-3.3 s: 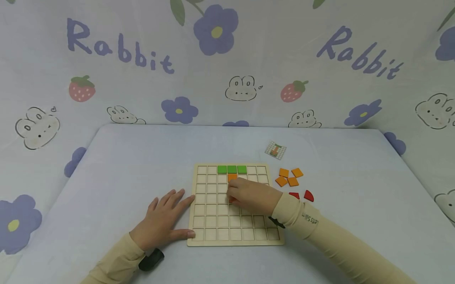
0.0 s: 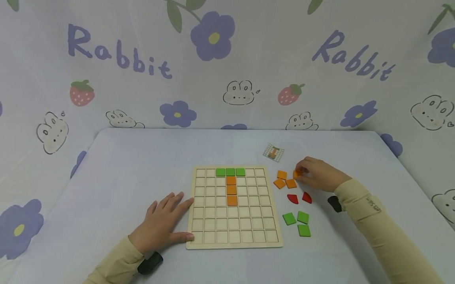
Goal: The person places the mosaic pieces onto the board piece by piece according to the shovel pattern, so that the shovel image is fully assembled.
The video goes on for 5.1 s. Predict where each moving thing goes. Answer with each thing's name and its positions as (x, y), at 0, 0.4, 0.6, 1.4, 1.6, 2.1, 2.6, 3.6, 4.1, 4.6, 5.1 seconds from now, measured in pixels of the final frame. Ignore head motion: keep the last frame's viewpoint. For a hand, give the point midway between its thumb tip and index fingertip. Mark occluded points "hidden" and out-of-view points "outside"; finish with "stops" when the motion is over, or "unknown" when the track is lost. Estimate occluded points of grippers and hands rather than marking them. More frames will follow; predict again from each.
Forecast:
orange square tile: (297, 174) (292, 170) (283, 171) (239, 197) (230, 201) (222, 208) stops
orange square tile: (291, 184) (291, 184) (291, 184) (291, 184) (291, 184) (291, 184) (291, 184) (290, 183) (290, 182) (291, 180) (275, 186)
right hand: (295, 174) (290, 170) (282, 171) (242, 193) (233, 198) (225, 204) (225, 206) (270, 175) (286, 181) (286, 183) (273, 187)

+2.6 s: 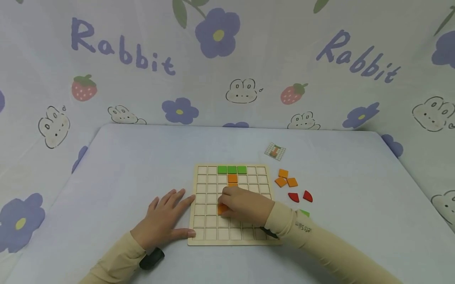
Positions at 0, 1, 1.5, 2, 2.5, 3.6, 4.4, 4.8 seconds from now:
orange square tile: (292, 182) (291, 182) (291, 182) (292, 180) (275, 186) (235, 207) (233, 209) (232, 210)
right hand: (225, 205) (271, 175) (287, 181) (287, 183) (273, 186) (238, 205) stops

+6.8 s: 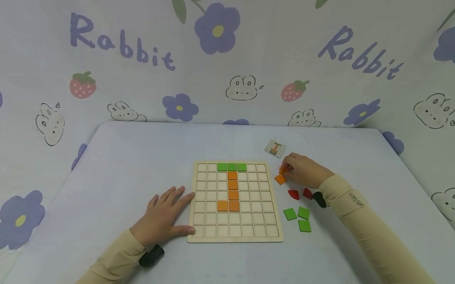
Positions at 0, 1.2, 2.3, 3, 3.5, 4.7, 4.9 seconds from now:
orange square tile: (283, 170) (251, 191) (243, 204) stops
right hand: (282, 171) (254, 190) (247, 202) (247, 202) (257, 189) (277, 177) (277, 177)

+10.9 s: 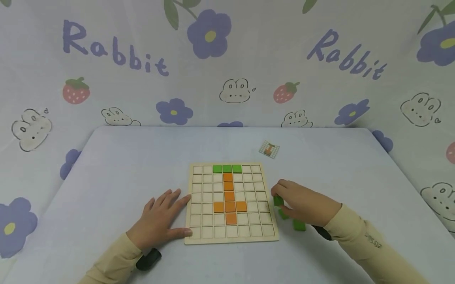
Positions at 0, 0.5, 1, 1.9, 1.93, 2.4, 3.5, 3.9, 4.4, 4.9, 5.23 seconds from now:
green square tile: (278, 200) (241, 205) (222, 215) (216, 218) (216, 218) (215, 219) (219, 217) stops
right hand: (276, 197) (244, 201) (227, 208) (222, 211) (222, 211) (222, 210) (244, 202) (275, 200) (292, 216) (295, 217) (295, 217)

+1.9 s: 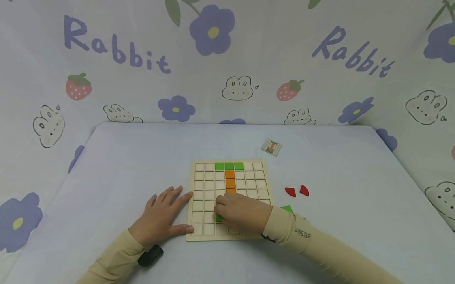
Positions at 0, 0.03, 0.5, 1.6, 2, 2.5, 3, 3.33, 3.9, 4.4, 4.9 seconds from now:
green square tile: (302, 223) (302, 223) (302, 223) (302, 223) (302, 223) (301, 219) (301, 218) (302, 219) (296, 212) (269, 207) (250, 215)
right hand: (225, 210) (225, 210) (225, 210) (248, 201) (278, 199) (295, 215) (298, 216) (298, 216) (294, 211) (269, 205) (253, 208)

